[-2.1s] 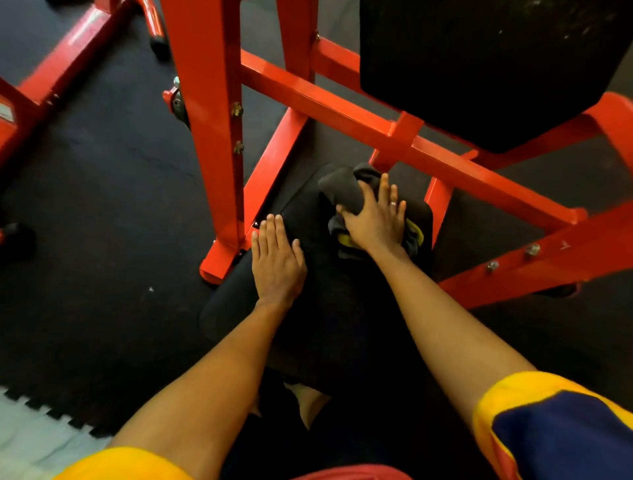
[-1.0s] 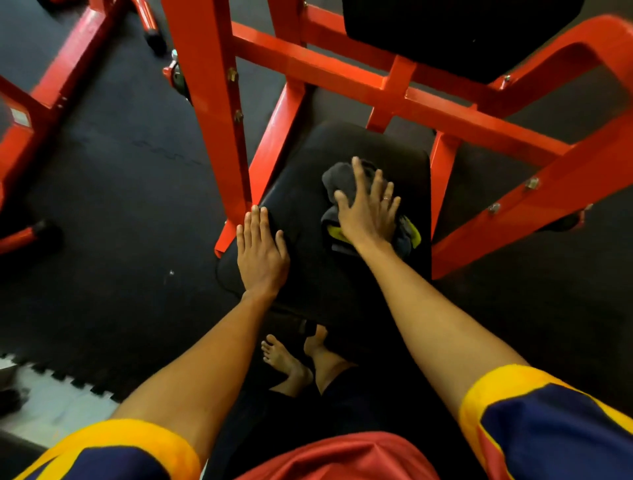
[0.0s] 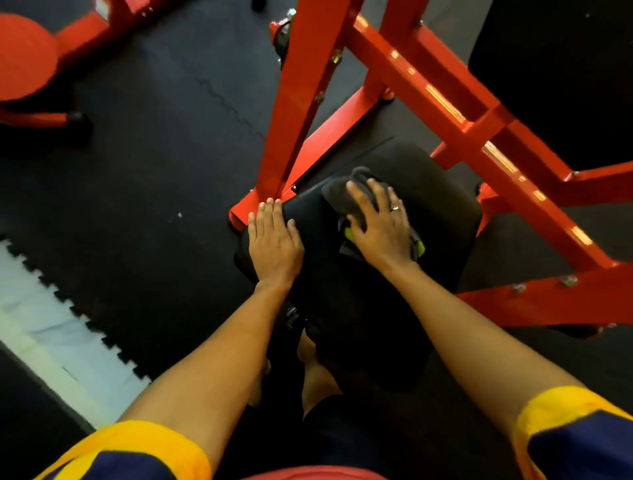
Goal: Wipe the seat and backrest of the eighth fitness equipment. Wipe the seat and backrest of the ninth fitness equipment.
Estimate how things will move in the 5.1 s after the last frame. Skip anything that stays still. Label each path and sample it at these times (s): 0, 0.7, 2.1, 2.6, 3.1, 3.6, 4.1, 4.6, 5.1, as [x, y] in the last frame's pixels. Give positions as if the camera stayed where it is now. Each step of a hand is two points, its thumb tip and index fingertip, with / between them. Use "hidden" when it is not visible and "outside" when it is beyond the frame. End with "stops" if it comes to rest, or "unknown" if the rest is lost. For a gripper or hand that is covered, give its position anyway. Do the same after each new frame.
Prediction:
dark grey cloth with yellow-green side: [368, 213] [344, 188] [315, 237] [247, 241] [187, 249] [184, 178] [224, 98] [271, 57] outside
left hand: [288, 220]/[273, 201] [274, 227]/[258, 212] [240, 234]/[248, 224] [211, 261]/[224, 261] [152, 245]/[165, 228] [171, 137]/[169, 92] [227, 36]/[226, 43] [276, 4]/outside outside
right hand: [352, 217]/[355, 184] [292, 185]/[299, 181] [305, 252]/[302, 216] [207, 261]/[203, 239] [153, 235]/[200, 199] [195, 137]/[191, 131] [271, 93]/[276, 78] [309, 87]/[332, 73] [464, 23]/[492, 33]

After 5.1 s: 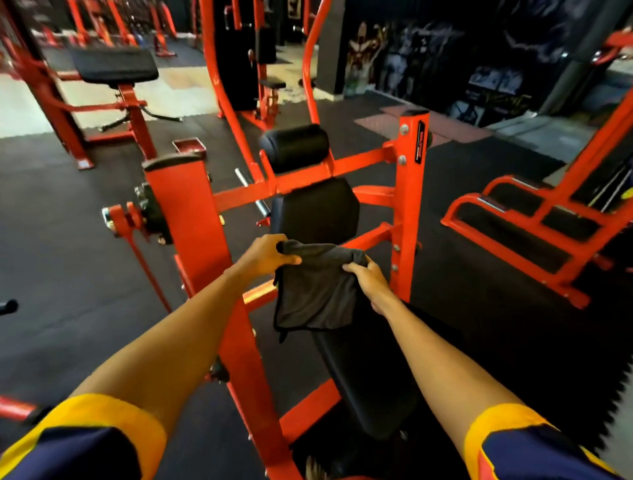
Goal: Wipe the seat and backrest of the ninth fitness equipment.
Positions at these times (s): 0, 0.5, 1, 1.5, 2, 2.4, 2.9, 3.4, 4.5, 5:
dark grey cloth with yellow-green side: [316, 286] [302, 182] [290, 159] [290, 154] [297, 150] [290, 142] [291, 137] [304, 142] [316, 149] [317, 153]
left hand: [299, 261]/[290, 253] [279, 162]/[274, 154] [265, 136]/[265, 133] [280, 120]/[279, 129] [289, 129]/[294, 131] [288, 128]/[293, 132] [287, 133]/[293, 135] [285, 130]/[296, 129] [287, 134]/[289, 125] [288, 132]/[288, 128]
right hand: [342, 268]/[344, 260] [319, 163]/[328, 163] [305, 132]/[316, 131] [301, 137]/[314, 129] [297, 128]/[312, 118] [285, 135]/[295, 124] [274, 122]/[290, 119] [303, 113]/[318, 119] [314, 126]/[328, 123] [315, 133]/[326, 128]

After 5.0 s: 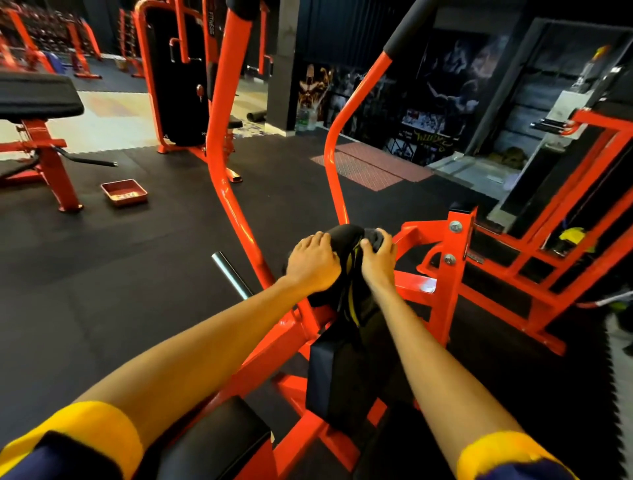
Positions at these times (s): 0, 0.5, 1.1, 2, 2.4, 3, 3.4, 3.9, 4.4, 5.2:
dark grey cloth with yellow-green side: [363, 269] [350, 275] [353, 270] [339, 266] [361, 267] [360, 259] [352, 262] [341, 262] [342, 259] [349, 255]
left hand: [331, 251]/[324, 239] [318, 243]/[315, 243] [322, 245]/[319, 244] [306, 235]/[296, 246] [308, 240]/[313, 232] [304, 236]/[297, 248] [302, 238]/[297, 250] [305, 239]/[306, 248] [306, 237]/[307, 246] [311, 244]/[308, 251]
right hand: [360, 244]/[371, 233] [345, 251]/[357, 235] [350, 240]/[364, 229] [325, 255]/[349, 237] [354, 232]/[370, 226] [357, 227]/[370, 228] [345, 239]/[358, 227] [323, 254]/[346, 233] [329, 253]/[349, 232] [342, 239]/[354, 221]

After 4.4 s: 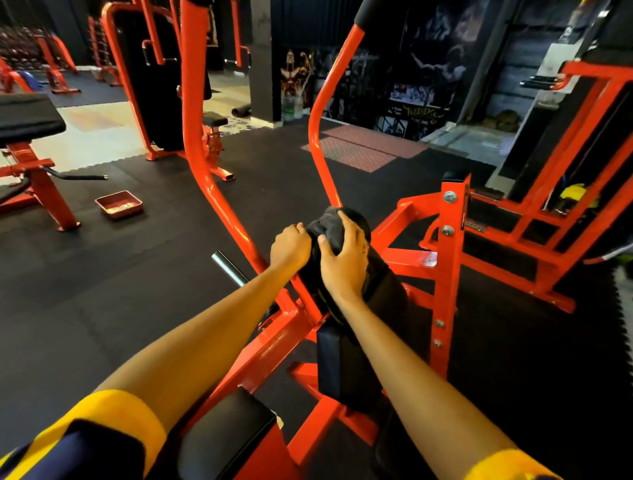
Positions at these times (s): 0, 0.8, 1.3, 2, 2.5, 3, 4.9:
dark grey cloth with yellow-green side: [336, 242] [344, 238] [364, 265] [367, 321] [369, 307] [368, 310] [390, 281]
left hand: [298, 225]/[301, 234] [304, 232]/[303, 240] [290, 245]/[289, 243] [318, 323]/[326, 315] [336, 345]/[330, 327] [336, 347]/[331, 327] [363, 311]/[360, 282]
right hand: [323, 239]/[340, 215] [335, 223]/[345, 204] [358, 238]/[362, 224] [351, 305]/[350, 291] [350, 303]/[350, 288] [349, 307]/[345, 293] [380, 274]/[385, 262]

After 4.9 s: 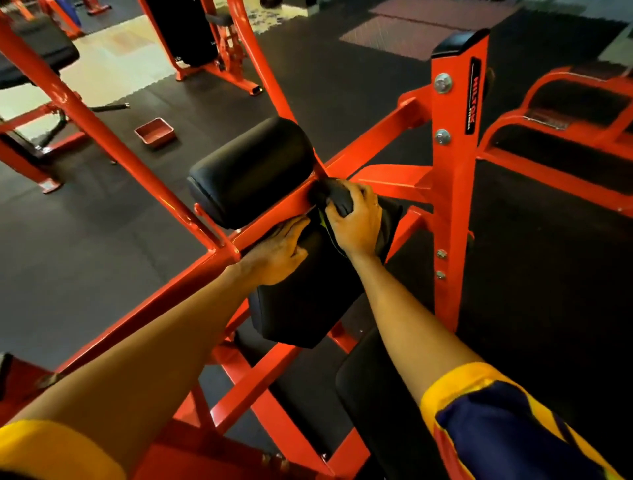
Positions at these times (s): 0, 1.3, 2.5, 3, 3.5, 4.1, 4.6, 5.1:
dark grey cloth with yellow-green side: [344, 210] [351, 235] hidden hidden [298, 329] [307, 326] [318, 308] [342, 310]
left hand: [301, 247]/[304, 213] [315, 232]/[318, 207] [279, 245]/[290, 225] [287, 251]/[298, 231] [296, 248]/[307, 229] [298, 257]/[307, 224] [297, 258]/[308, 225] [323, 238]/[331, 205]
right hand: [329, 203]/[340, 186] [330, 224]/[361, 213] unknown

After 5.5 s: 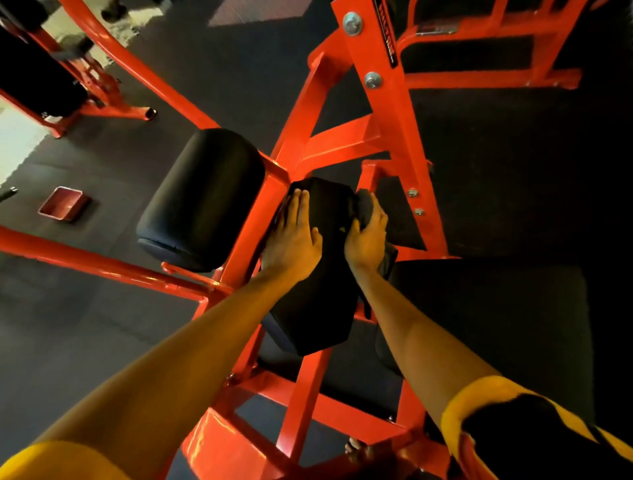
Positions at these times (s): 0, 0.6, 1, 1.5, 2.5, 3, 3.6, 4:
dark grey cloth with yellow-green side: [369, 233] [375, 234] [367, 223] [329, 175] [372, 223] [341, 213] [305, 229] [288, 261]
left hand: [312, 230]/[300, 192] [314, 232]/[301, 194] [313, 232]/[301, 193] [315, 232]/[299, 193] [315, 227]/[298, 189] [307, 233]/[291, 204] [282, 276]/[266, 268] [285, 302]/[249, 293]
right hand: [354, 222]/[371, 198] [365, 216]/[379, 219] [354, 207]/[368, 194] [319, 176]/[321, 164] [361, 197]/[367, 196] [319, 216]/[328, 195] [292, 245]/[291, 223] [264, 277]/[266, 259]

